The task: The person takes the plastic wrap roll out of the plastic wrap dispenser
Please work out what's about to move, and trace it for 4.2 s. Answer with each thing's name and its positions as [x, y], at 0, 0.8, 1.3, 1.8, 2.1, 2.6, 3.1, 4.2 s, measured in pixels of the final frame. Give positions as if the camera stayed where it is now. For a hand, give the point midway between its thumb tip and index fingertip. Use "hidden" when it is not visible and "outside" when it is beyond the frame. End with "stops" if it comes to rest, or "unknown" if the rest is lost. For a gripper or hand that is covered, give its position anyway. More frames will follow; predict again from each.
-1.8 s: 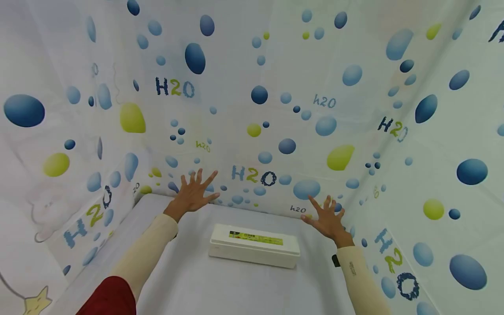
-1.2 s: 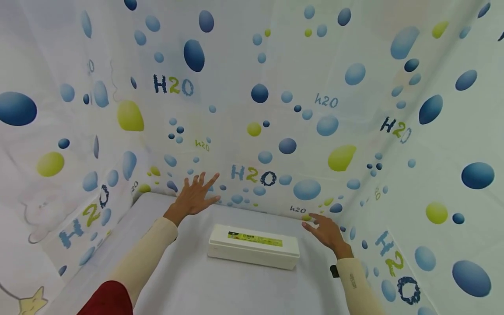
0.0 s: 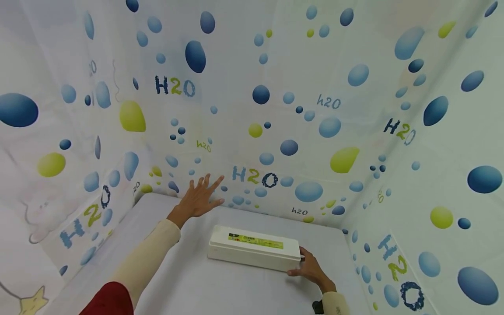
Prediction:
left hand: [216, 189] [219, 203] [224, 216] [227, 228] [228, 232] [229, 237] stops

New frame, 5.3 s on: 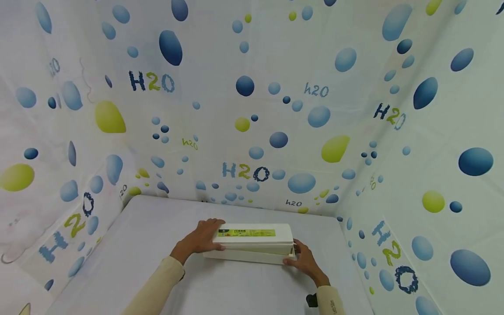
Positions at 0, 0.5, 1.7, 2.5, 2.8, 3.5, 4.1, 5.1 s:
white dispenser lid with yellow-green label: [249, 234] [239, 224] [198, 226] [172, 233] [161, 244] [149, 259] [149, 264] [148, 265]
left hand: [219, 235] [209, 229] [172, 239] [146, 251] [134, 262] [120, 282] [120, 287] [137, 265]

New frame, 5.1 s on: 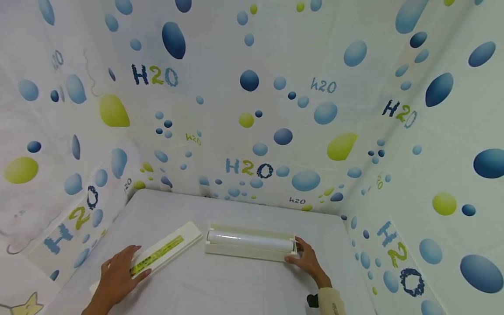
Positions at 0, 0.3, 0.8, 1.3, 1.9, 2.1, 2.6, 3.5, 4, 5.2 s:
left hand: [140, 259] [166, 242] [200, 230] [209, 233] [211, 235] [210, 236] [210, 236] [212, 233] [214, 234] [214, 227]

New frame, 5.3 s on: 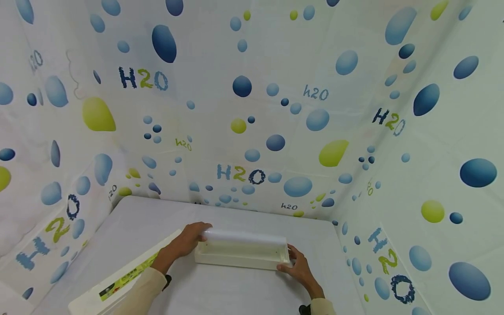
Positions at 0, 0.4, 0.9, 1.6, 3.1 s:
plastic wrap roll: [243, 238] [242, 230] [242, 224] [240, 228] hidden
left hand: [203, 233] [203, 226] [206, 220] [207, 221] unknown

